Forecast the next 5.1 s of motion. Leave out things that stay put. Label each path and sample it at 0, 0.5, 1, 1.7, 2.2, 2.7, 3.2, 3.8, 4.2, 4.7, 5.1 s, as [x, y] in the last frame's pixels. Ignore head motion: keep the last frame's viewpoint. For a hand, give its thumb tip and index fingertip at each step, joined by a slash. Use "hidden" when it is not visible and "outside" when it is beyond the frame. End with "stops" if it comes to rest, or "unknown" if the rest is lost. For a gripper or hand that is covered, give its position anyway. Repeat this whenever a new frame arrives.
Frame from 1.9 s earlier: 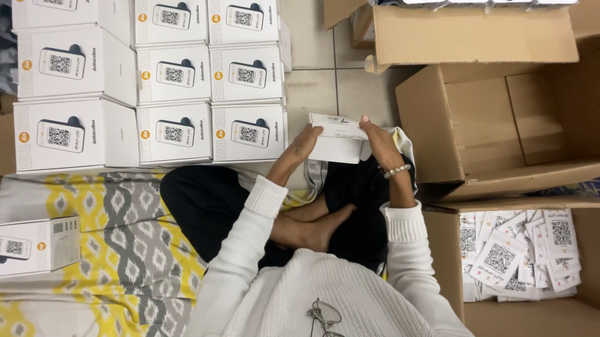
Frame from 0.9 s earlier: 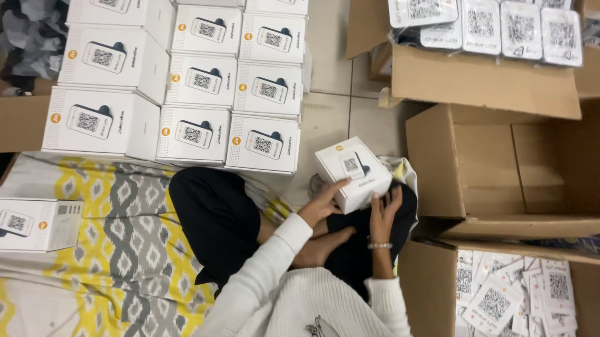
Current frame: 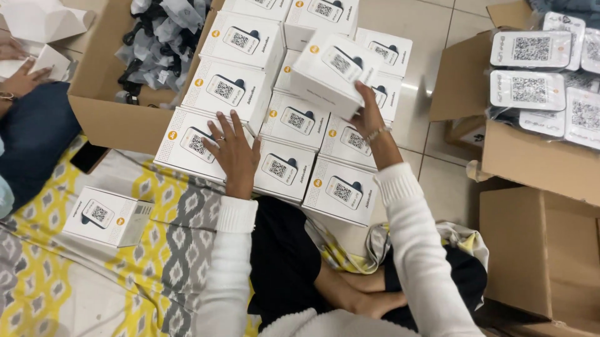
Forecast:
white JioVoiceBox box: [335, 72] [315, 63] stops
empty cardboard carton: [548, 257] [548, 257] outside outside outside hidden hidden hidden hidden hidden hidden
cardboard carton of wrapped QR devices: [539, 108] [539, 108] [539, 108] [539, 108] [539, 108] [539, 108] [576, 108] [598, 163] outside [587, 149] [573, 151]
left hand: [260, 139]/[232, 114] [258, 140]/[227, 114] [327, 169]/[317, 142] outside [466, 324]/[496, 317] [441, 189]/[442, 176] [441, 132]/[422, 105] [438, 190]/[431, 167] [462, 197]/[456, 176] [486, 195]/[483, 184] [488, 196]/[480, 187]
right hand: [359, 85]/[358, 86] [357, 88]/[359, 76] [505, 245]/[530, 243] outside outside [584, 335]/[592, 330] [538, 163]/[535, 163] [540, 242]/[541, 241] [549, 271]/[549, 269] [590, 262]/[589, 261] [542, 258]/outside

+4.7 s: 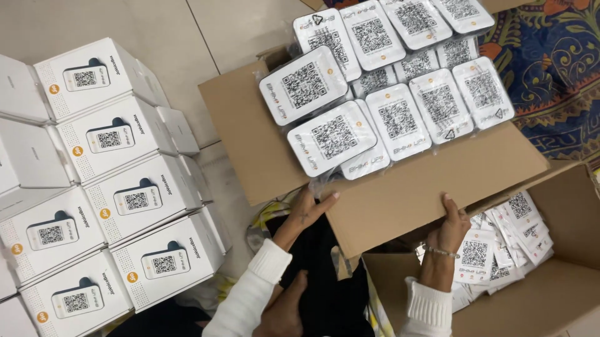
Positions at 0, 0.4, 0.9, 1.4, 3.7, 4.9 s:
cardboard carton of wrapped QR devices: [380, 122] [380, 112] [395, 122] [387, 118] [406, 102] [406, 102]
left hand: [336, 196]/[332, 177] [339, 194]/[334, 178] [330, 207]/[306, 181] [328, 237]/[325, 218] outside outside
right hand: [447, 196]/[447, 192] [420, 195]/[464, 189] [351, 180]/[400, 174] [374, 219]/[400, 210] [218, 301]/[217, 284] outside

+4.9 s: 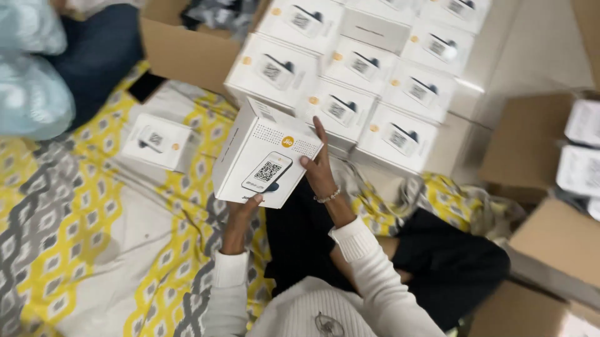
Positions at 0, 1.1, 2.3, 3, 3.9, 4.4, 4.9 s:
white JioVoiceBox box: [265, 157] [449, 203] [461, 204] [443, 200] [432, 198] [432, 198] [439, 202]
plastic-wrapped QR device: [581, 170] [581, 170] [581, 170] [581, 170] [548, 209] [457, 226] [450, 206]
left hand: [260, 196]/[251, 177] [423, 218]/[409, 215] [422, 231]/[430, 215] [431, 244]/[428, 224] [500, 216]/[496, 205] [419, 231]/[411, 226] [428, 217]/[417, 203]
right hand: [301, 159]/[316, 119] [440, 230]/[454, 209] [517, 195]/[522, 195] [450, 168]/[446, 162] [575, 215]/[583, 211] [473, 209]/[458, 218] [453, 188]/[456, 199]

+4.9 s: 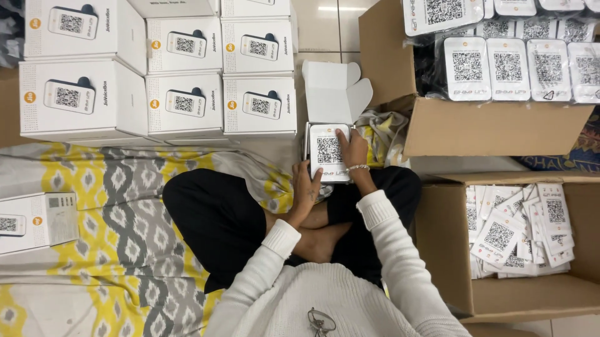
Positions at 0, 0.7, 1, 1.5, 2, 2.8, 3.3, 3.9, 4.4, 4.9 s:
plastic-wrapped QR device: [329, 153] [331, 143] [340, 144] [394, 154] [394, 154] hidden hidden hidden hidden hidden
QR code card: [498, 239] [498, 239] [498, 239] [508, 221] [572, 211] [319, 159] [320, 161] [320, 161] hidden hidden
left hand: [322, 169]/[309, 160] [319, 170]/[304, 151] [317, 167]/[305, 150] [414, 208]/[438, 196] [457, 242]/[469, 228] [307, 173]/[298, 163] [313, 109]/[299, 95] [304, 164]/[310, 178] [306, 179]/[309, 166] [308, 182]/[285, 168]
right hand: [337, 129]/[347, 137] [319, 149]/[330, 126] [327, 145]/[335, 125] [510, 217]/[528, 222] [550, 227]/[558, 231] [328, 173]/[337, 162] [348, 105]/[356, 100] [349, 151]/[352, 146] [345, 153]/[349, 146] [373, 146]/[371, 143]

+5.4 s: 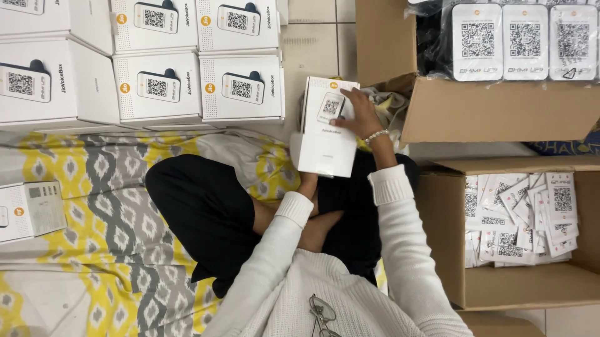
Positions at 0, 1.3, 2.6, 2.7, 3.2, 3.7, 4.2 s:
white JioVoiceBox box: [327, 126] [337, 129] [341, 142] [347, 146] [202, 40] [140, 27] [155, 8]
left hand: [313, 155]/[300, 142] [310, 120]/[320, 120] [337, 169]/[338, 157] [338, 175]/[329, 156] [200, 182]/[193, 170] [199, 186]/[192, 174] [9, 229]/outside
right hand: [332, 125]/[343, 89] [372, 116]/[360, 119] [356, 176]/[375, 166] [350, 180]/[367, 165] [237, 52]/[253, 39] [193, 21]/[197, 19] [158, 259]/[134, 246]

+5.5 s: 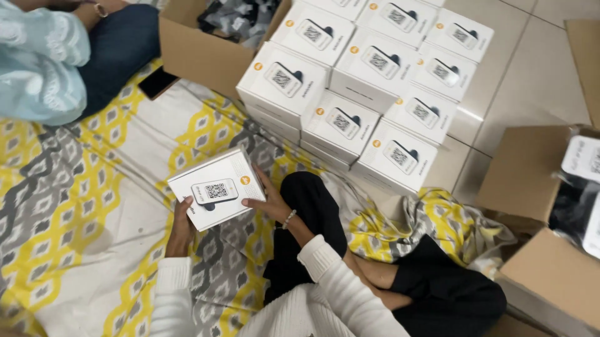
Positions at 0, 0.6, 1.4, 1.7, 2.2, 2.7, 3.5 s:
white JioVoiceBox box: [217, 189] [477, 223] [454, 222] [471, 225] [468, 220] [457, 230] [441, 218]
left hand: [190, 197]/[198, 185] [445, 238]/[439, 220] [412, 237]/[412, 235] [433, 252]/[451, 242] [430, 251]/[450, 240] [427, 256]/[429, 236] [416, 255]/[411, 253]
right hand: [242, 202]/[255, 165] [528, 246]/[553, 239] [437, 258]/[452, 237] [472, 259]/[469, 243] [485, 247]/[480, 239] [510, 234]/[510, 235] [499, 166]/[535, 141]

